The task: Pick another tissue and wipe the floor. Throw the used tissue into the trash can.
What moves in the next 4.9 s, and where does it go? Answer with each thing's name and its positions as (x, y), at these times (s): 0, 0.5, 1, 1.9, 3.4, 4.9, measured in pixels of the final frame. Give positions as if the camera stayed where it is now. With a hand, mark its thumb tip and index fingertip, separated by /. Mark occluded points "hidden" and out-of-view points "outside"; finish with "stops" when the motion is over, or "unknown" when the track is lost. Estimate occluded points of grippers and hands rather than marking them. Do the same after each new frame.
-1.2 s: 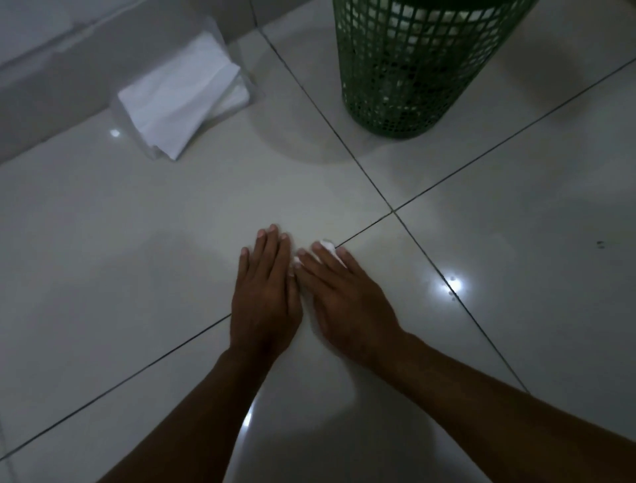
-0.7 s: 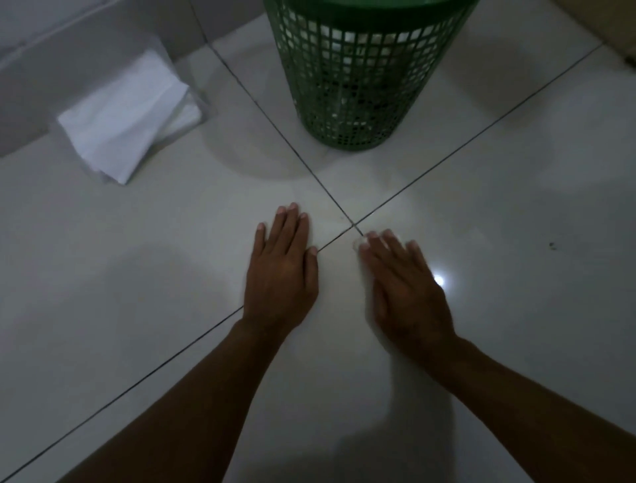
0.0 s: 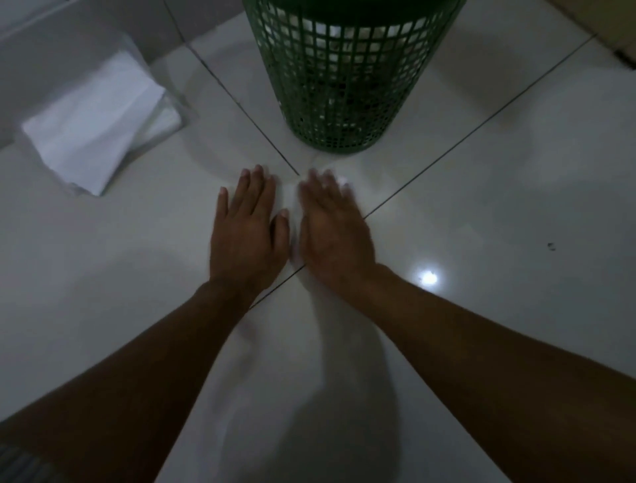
crumpled white tissue: (340, 184) (305, 163) (283, 154) (295, 155) (228, 178) outside
left hand: (281, 212)/(267, 173) (246, 205)/(228, 168) (245, 207)/(227, 171) (227, 200)/(199, 164) (210, 200)/(200, 165) outside
right hand: (312, 213)/(310, 177) (320, 192)/(310, 159) (297, 193)/(288, 150) (296, 193)/(297, 163) (257, 198)/(235, 174) outside

